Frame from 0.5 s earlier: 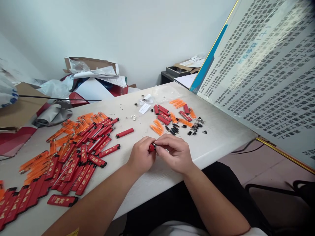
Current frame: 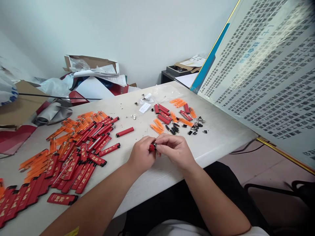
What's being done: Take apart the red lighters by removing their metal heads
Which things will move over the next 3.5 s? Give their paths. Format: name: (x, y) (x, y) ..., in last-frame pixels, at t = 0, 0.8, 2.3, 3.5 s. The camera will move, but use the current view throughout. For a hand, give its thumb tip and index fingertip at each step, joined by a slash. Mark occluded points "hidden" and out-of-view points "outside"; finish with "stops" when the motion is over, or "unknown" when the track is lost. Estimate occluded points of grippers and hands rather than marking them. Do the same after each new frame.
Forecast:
red lighter: (152, 147) (152, 148) (150, 141) (149, 141)
small metal lighter head: (155, 144) (155, 144) (170, 131) (184, 125)
left hand: (154, 148)/(158, 150) (154, 146)/(155, 144) (155, 136)/(150, 135) (157, 135)/(154, 137)
right hand: (156, 147)/(156, 146) (156, 147)/(160, 146) (174, 133)/(168, 134) (190, 126)/(184, 126)

